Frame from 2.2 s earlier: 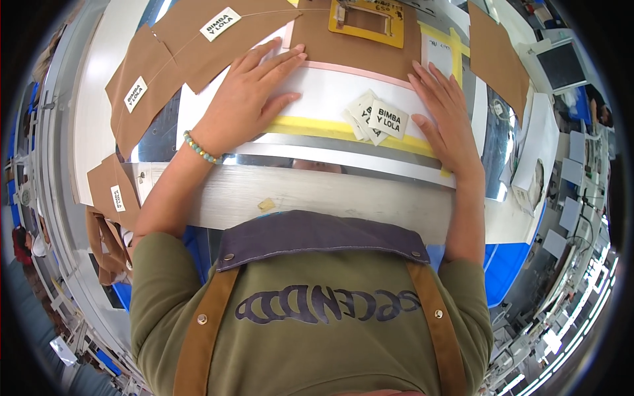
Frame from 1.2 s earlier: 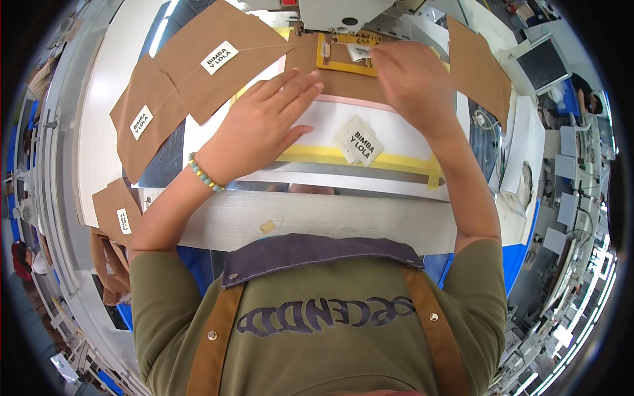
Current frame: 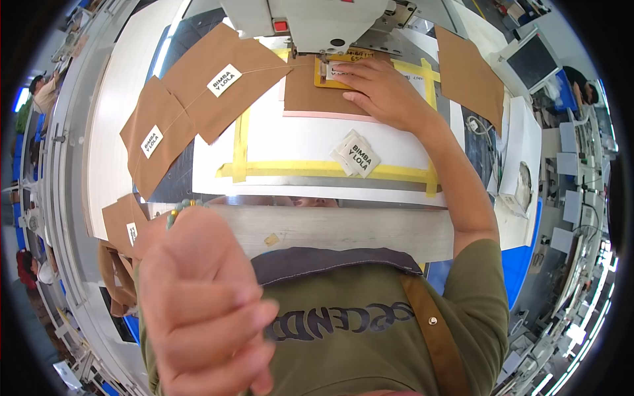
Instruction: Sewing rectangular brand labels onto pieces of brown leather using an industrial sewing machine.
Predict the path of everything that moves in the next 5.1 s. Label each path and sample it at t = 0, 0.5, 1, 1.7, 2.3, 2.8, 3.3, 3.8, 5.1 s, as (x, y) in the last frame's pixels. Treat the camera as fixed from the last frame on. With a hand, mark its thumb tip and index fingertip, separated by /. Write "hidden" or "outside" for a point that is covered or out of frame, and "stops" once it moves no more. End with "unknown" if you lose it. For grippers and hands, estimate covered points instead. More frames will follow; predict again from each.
brown leather piece: (322, 94) (322, 92) (321, 82) (340, 81) (330, 86) (332, 86) (328, 78) (310, 75) (204, 83)
brown leather piece: (223, 81) (223, 81) (223, 81) (223, 81) (223, 81) (223, 81) (223, 81) (223, 81) (135, 111)
white BIMBA Y LOLA label: (337, 72) (338, 72) (335, 59) (340, 61) (329, 67) (330, 66) hidden hidden (200, 89)
left hand: (298, 342)/(289, 391) outside (313, 344)/outside (297, 102)/(309, 68) (321, 96)/(328, 75) (319, 93)/(330, 74) (309, 85)/(312, 63) (272, 95)/(279, 58) (152, 124)/(159, 111)
right hand: (349, 94)/(338, 77) (344, 95)/(339, 77) (339, 87)/(336, 63) (442, 68)/(439, 61) (444, 69)/(440, 63) (443, 68)/(438, 62) (435, 74)/(432, 70) (411, 86)/(408, 81) (467, 100)/(467, 86)

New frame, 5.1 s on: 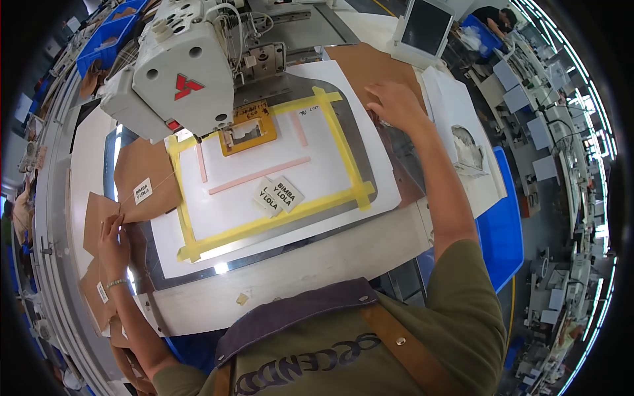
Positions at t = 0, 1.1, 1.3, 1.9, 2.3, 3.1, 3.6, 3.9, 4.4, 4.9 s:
brown leather piece: (374, 77) (315, 122) (290, 135) (255, 151) (250, 157) (246, 161) stops
left hand: (119, 230)/(122, 217) (262, 209)/(270, 178) (267, 201)/(264, 166) (236, 203)/(223, 168) (231, 212)/(225, 179) (223, 209)/(215, 180) (220, 206)/(210, 175) (223, 211)/(220, 182) (219, 209)/(216, 185) (220, 209)/(217, 189)
right hand: (373, 102)/(369, 90) (312, 160)/(299, 156) (298, 177)/(290, 167) (295, 160)/(286, 132) (314, 176)/(302, 147) (316, 169)/(305, 136) (318, 179)/(300, 152) (316, 182)/(298, 152) stops

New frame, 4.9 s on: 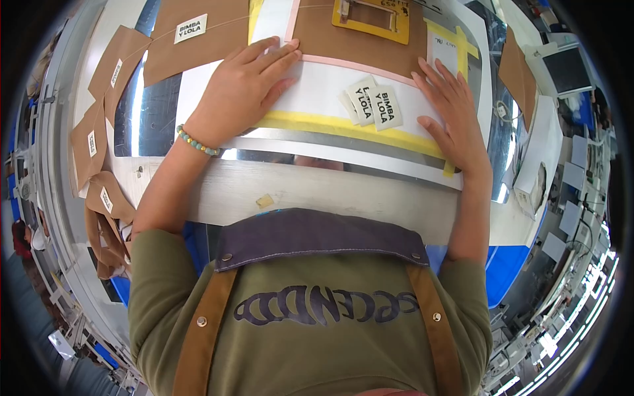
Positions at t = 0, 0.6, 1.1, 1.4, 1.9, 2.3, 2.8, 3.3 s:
white BIMBA Y LOLA label: (385, 107) (388, 100) (398, 83) (396, 82) (401, 35) (362, 18) stops
left hand: (287, 80)/(297, 55) (287, 79)/(297, 54) (312, 93)/(336, 65) (305, 86)/(321, 61) (339, 149)/(363, 128) (369, 138)/(396, 109) (346, 64)/(355, 26) (343, 52)/(348, 20)
right hand: (415, 117)/(415, 75) (385, 131)/(392, 124) (413, 49)/(414, 44) (400, 56)/(406, 51) (417, 58)/(416, 50) (379, 37)/(380, 34) (390, 63)/(391, 35) (389, 44)/(388, 28)

